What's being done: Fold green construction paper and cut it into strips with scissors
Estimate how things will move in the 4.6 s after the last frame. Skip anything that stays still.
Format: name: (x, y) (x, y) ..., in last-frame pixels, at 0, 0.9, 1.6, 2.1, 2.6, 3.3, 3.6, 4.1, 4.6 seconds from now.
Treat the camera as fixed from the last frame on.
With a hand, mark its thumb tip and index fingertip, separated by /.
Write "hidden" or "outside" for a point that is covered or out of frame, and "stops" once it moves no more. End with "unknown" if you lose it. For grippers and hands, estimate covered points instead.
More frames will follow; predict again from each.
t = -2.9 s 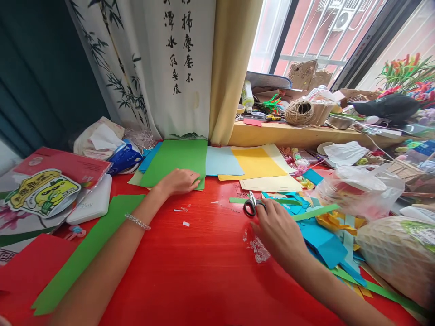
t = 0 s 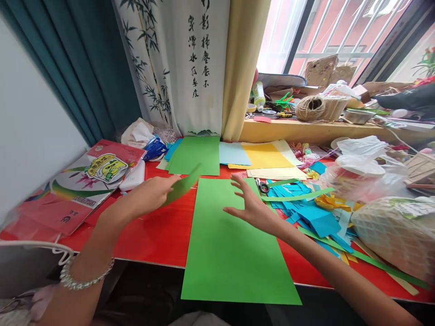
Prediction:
large green paper sheet: (232, 240) (232, 240) (232, 240) (232, 240) (232, 240) (220, 230) (216, 219) (220, 204) (220, 204)
stack of wide green paper strips: (182, 186) (212, 197) (210, 207) (150, 198) (149, 203) (144, 201) stops
left hand: (164, 191)/(181, 182) (184, 193)/(185, 185) (187, 199)/(191, 192) (136, 208)/(136, 198) (138, 211)/(134, 204) (175, 252)/(190, 254) (207, 208)/(200, 216) (218, 191)/(211, 196) (221, 192)/(217, 195)
right hand: (226, 208)/(231, 174) (243, 195)/(240, 190) (243, 197)/(240, 194) (249, 190)/(243, 189) (246, 198)/(239, 199) (239, 275)/(231, 238) (229, 240)/(225, 212) (248, 261)/(234, 236) (245, 274)/(238, 248)

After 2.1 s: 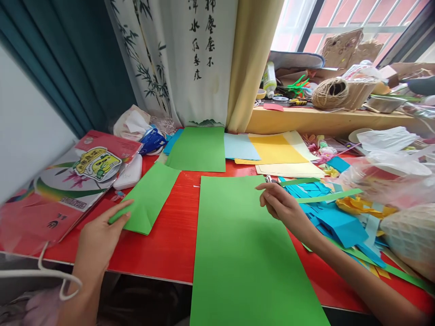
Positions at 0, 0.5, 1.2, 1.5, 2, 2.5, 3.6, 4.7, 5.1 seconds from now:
large green paper sheet: (243, 249) (243, 249) (230, 240) (225, 227) (229, 208) (228, 207) (234, 208) (236, 208) (228, 200)
left hand: (131, 213)/(131, 200) (133, 216)/(129, 206) (178, 267)/(196, 270) (215, 215)/(206, 224) (226, 191)/(217, 196) (229, 192)/(223, 194) (229, 193)/(224, 192) (231, 196)/(231, 191) (257, 245)/(268, 229)
right hand: (264, 193)/(257, 190) (261, 202)/(251, 203) (255, 298)/(242, 249) (241, 254)/(234, 217) (265, 280)/(248, 250) (261, 294)/(252, 262) (256, 306)/(253, 271) (264, 297)/(255, 271) (266, 292)/(254, 272)

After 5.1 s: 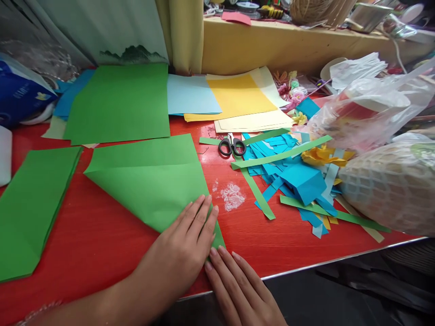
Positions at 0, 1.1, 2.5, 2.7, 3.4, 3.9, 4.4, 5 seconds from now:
black-handled scissors: (232, 146) (232, 146) (231, 148) (234, 142) (237, 141) (246, 142) (247, 143) (219, 194)
large green paper sheet: (167, 183) (166, 193) (159, 247) (159, 216) (164, 192) (172, 187) (144, 162) (126, 107)
left hand: (208, 235)/(223, 210) (117, 194)/(102, 168) (142, 194)/(146, 192) (135, 172)/(139, 162) (136, 187)/(136, 136) (144, 183)/(153, 152) (124, 162)/(128, 140) (94, 152)/(72, 105)
right hand: (217, 292)/(205, 268) (232, 318)/(217, 284) (235, 153)/(227, 138) (239, 144)/(229, 130) (221, 148)/(222, 137) (227, 152)/(227, 135) (229, 146)/(220, 141) (196, 211)/(197, 199)

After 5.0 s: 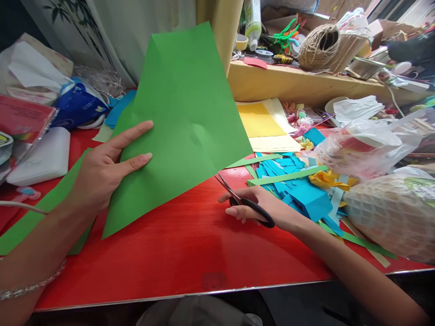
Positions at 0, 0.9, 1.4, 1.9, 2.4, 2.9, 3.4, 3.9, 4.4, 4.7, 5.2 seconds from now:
large green paper sheet: (180, 127) (176, 125) (188, 131) (189, 129) (189, 125) (186, 125) (186, 125) (191, 133) (192, 135) (192, 137) (198, 149)
left hand: (153, 157)/(146, 123) (150, 156)/(142, 122) (161, 163)/(155, 132) (160, 163)/(154, 131) (160, 164)/(152, 129) (158, 163)/(150, 128) (158, 163)/(150, 128) (164, 164)/(158, 134) (164, 167)/(162, 136) (165, 166)/(162, 136) (169, 173)/(168, 145)
right hand: (225, 212)/(220, 204) (226, 210)/(220, 205) (225, 210)/(219, 206) (224, 214)/(219, 207) (223, 211)/(220, 210) (222, 210)/(224, 211) (223, 209)/(230, 215) (221, 207)/(234, 216) (222, 206)/(237, 217) stops

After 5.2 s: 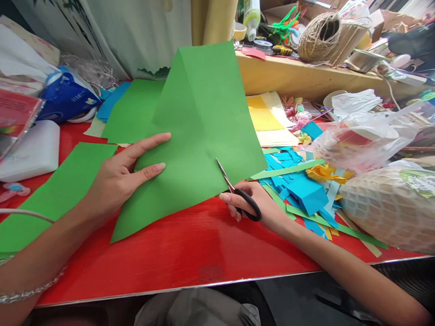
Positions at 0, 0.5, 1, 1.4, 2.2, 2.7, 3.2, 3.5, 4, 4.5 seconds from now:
large green paper sheet: (194, 142) (193, 144) (192, 146) (192, 146) (196, 158) (194, 161) (194, 172) (193, 173) (196, 179) (196, 180)
left hand: (164, 167)/(162, 138) (165, 167)/(164, 138) (168, 167)/(166, 138) (166, 167)/(164, 138) (173, 175)/(173, 147) (174, 173)/(173, 148) (180, 176)/(179, 153) (180, 176)/(180, 152) (182, 180)/(184, 156) (183, 179)/(185, 156)
right hand: (218, 197)/(233, 214) (218, 197)/(236, 212) (217, 199)/(235, 212) (218, 196)/(235, 214) (218, 194)/(234, 210) (218, 194)/(235, 209) (218, 193)/(239, 201) (219, 195)/(238, 202) (221, 192)/(244, 201) (222, 189)/(245, 200)

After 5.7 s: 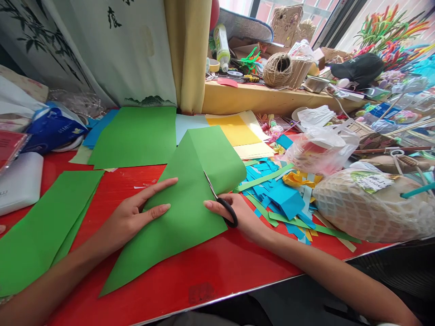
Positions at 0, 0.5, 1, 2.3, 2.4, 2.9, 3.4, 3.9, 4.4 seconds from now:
black-handled scissors: (220, 200) (220, 200) (203, 205) stops
large green paper sheet: (185, 200) (185, 200) (157, 194) (150, 210) stops
dark red model boat: hidden (373, 154) hidden outside (275, 118) (171, 158) (170, 157) (159, 149) (158, 142)
left hand: (169, 204)/(173, 180) (170, 205)/(173, 181) (158, 188)/(153, 173) (149, 182)/(148, 160) (180, 198)/(175, 162) (162, 176)/(166, 158) (152, 169)/(154, 157) (146, 164)/(149, 153) (167, 180)/(144, 149)
right hand: (205, 204)/(223, 215) (202, 205)/(218, 215) (221, 216)/(213, 195) (407, 68)/outside (299, 133)/(318, 80) (188, 174)/(206, 116) (212, 165)/(211, 142) (183, 172)/(177, 146) (173, 190)/(179, 139)

